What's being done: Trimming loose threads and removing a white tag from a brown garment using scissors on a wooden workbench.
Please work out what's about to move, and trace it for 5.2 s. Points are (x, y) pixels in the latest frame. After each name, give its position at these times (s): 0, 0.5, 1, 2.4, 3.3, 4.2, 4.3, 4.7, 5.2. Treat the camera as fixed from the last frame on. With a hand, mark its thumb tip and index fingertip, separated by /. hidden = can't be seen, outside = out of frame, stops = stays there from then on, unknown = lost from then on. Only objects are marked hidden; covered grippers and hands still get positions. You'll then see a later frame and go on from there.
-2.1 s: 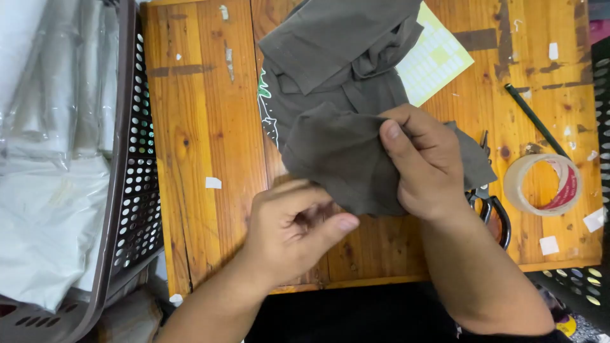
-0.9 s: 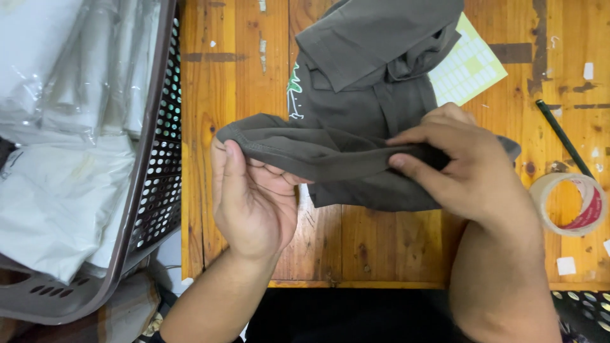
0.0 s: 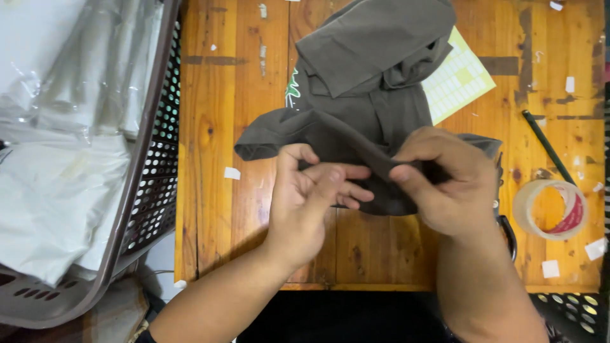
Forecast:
brown garment with white tag: (367, 112) (364, 115) (364, 113) (376, 110) (371, 112) (362, 115) (363, 115) (363, 115) (346, 127)
left hand: (337, 173)/(317, 168) (322, 172)/(312, 152) (278, 154)/(268, 145) (347, 184)/(356, 218) (276, 166)/(267, 172) (339, 189)/(344, 194) (335, 190)/(340, 198) (349, 201)/(352, 194) (367, 240)/(354, 241)
right hand: (394, 166)/(397, 165) (362, 199)/(373, 151) (444, 176)/(423, 141) (399, 186)/(395, 186) (440, 172)/(424, 129) (421, 191)/(416, 160) (435, 185)/(421, 165) (431, 182)/(416, 171) (483, 300)/(476, 317)

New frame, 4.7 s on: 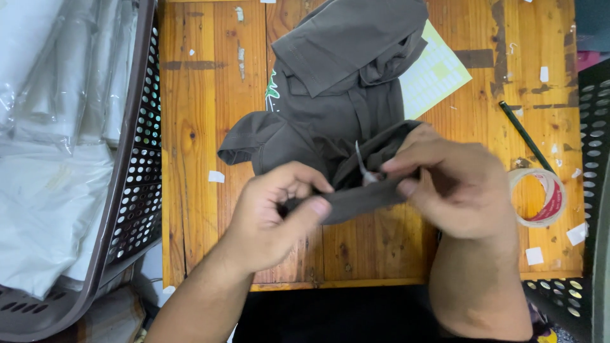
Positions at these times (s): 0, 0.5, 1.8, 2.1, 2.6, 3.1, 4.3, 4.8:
brown garment with white tag: (335, 114) (325, 127) (347, 129) (333, 136) (337, 136) (330, 135) (319, 138) (317, 140)
small black and white thread snips: (461, 137) (461, 137) (461, 137) (461, 137) (461, 137) (461, 137) (418, 146) (416, 149)
left hand: (326, 200)/(329, 193) (351, 237)/(339, 239) (363, 223)/(362, 222) (367, 209)/(362, 199) (308, 199)/(321, 169) (352, 231)/(355, 239) (327, 210)/(334, 187) (335, 218)/(340, 191)
right hand: (404, 177)/(390, 167) (473, 291)/(467, 308) (406, 199)/(410, 205) (399, 217)/(421, 208) (404, 228)/(401, 197) (378, 221)/(377, 190) (402, 158)/(421, 119) (421, 146)/(420, 127)

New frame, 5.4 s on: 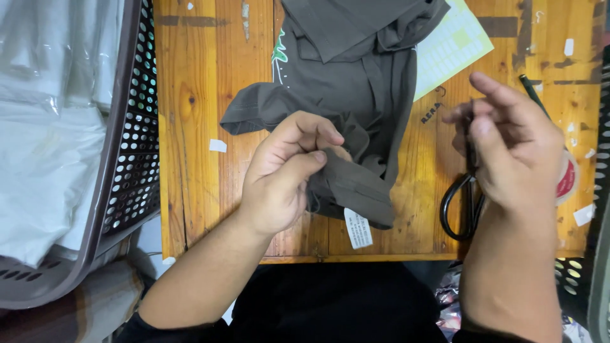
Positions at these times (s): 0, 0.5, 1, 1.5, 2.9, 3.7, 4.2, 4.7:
small black and white thread snips: (470, 143) (421, 187) (452, 189) (486, 161) (396, 229) (394, 223) (393, 219) (407, 223)
left hand: (319, 157)/(335, 142) (309, 147)/(318, 134) (288, 131)/(295, 117) (342, 173)/(350, 156) (364, 212)/(381, 186) (368, 211)/(384, 185) (367, 210)/(386, 184) (366, 206)/(385, 181)
right hand: (475, 119)/(476, 79) (380, 195)/(381, 192) (410, 198)/(397, 177) (468, 145)/(443, 117) (389, 236)/(405, 222) (384, 225)/(397, 211) (385, 222)/(396, 210) (399, 218)/(409, 203)

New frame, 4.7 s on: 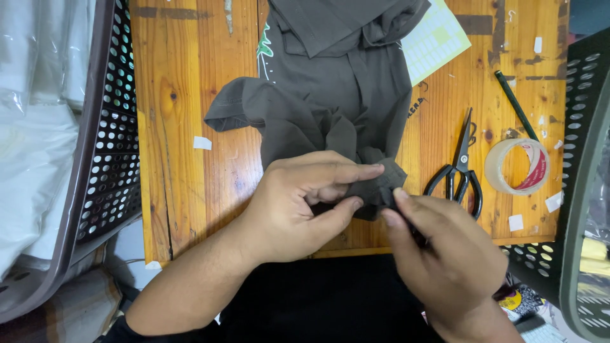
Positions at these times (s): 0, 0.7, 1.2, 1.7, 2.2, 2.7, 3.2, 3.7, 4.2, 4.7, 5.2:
brown garment with white tag: (335, 95) (340, 92) (337, 94) (339, 92) (334, 97) (333, 98) (332, 97) (334, 96) (337, 99) (342, 100) (346, 84)
small black and white thread snips: (398, 212) (434, 195) (432, 186) (449, 177) (390, 213) (387, 211) (382, 204) (426, 173) (420, 187) (411, 188) (442, 165)
left hand: (359, 196)/(378, 169) (366, 192)/(375, 173) (351, 177)/(354, 176) (341, 166)/(340, 166) (345, 179)/(348, 181) (349, 183)/(350, 186) (352, 188)/(353, 191) (320, 149)/(307, 98) (341, 164)/(338, 135) (338, 135)/(335, 96) (364, 190)/(365, 180)
right hand: (391, 208)/(400, 192) (384, 193)/(398, 165) (389, 186)/(394, 174) (407, 174)/(427, 128) (371, 212)/(396, 191) (372, 205)/(388, 191) (372, 202)/(386, 196) (393, 180)/(384, 138) (398, 199)/(382, 179) (388, 164)/(382, 176) (445, 129)/(430, 128)

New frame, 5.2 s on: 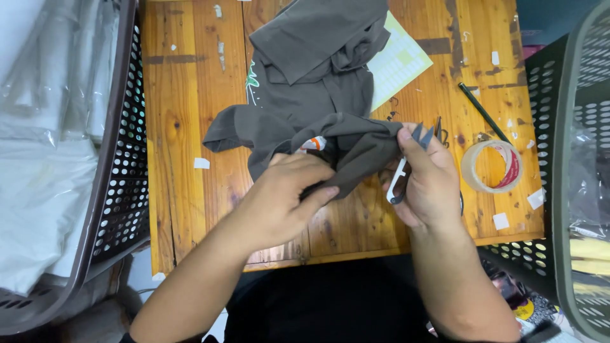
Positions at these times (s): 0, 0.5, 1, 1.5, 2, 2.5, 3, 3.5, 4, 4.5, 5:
brown garment with white tag: (313, 103) (289, 116) (291, 116) (288, 114) (285, 113) (290, 116) (295, 102) (295, 106) (288, 105) stops
small black and white thread snips: (405, 166) (384, 189) (385, 176) (386, 172) (405, 113) (406, 121) stops
left hand: (333, 190)/(335, 182) (273, 186)/(289, 214) (258, 174)/(258, 168) (305, 184)/(320, 166) (296, 183)/(294, 173) (293, 197)/(283, 166) (219, 151)/(236, 132) (332, 203)/(332, 204) (292, 155)/(279, 148) (332, 183)/(325, 168) (330, 185)/(319, 170)
right hand: (404, 135)/(393, 135) (348, 210)/(338, 154) (355, 199)/(352, 174) (354, 190)/(351, 157) (395, 115)/(408, 87) (325, 178)/(330, 174) (367, 178)/(370, 170) (344, 187)/(352, 164) (336, 184)/(348, 158) (354, 184)/(353, 172) (346, 178)/(345, 172)

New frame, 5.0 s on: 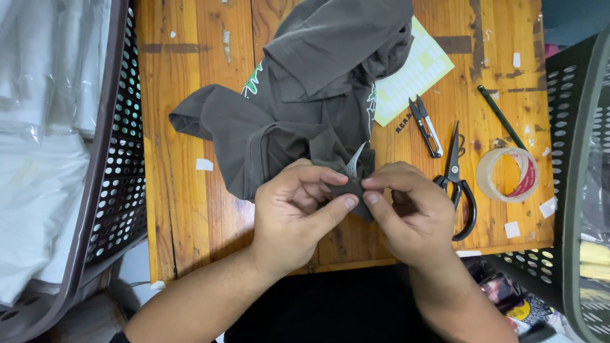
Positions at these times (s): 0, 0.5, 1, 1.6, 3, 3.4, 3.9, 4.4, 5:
brown garment with white tag: (310, 111) (312, 110) (313, 110) (302, 107) (298, 119) stops
black-handled scissors: (453, 176) (453, 176) (494, 196) (392, 210) (395, 230) stops
left hand: (352, 200)/(342, 183) (343, 186)/(343, 173) (336, 183)/(331, 165) (327, 177)/(309, 136) (348, 202)/(330, 154) stops
right hand: (368, 191)/(367, 184) (436, 212)/(467, 202) (477, 215)/(500, 173) (377, 240)/(401, 177) (390, 235)/(418, 205) (383, 239)/(416, 205) (384, 235)/(417, 204) (380, 239)/(413, 204) (386, 236)/(413, 206)

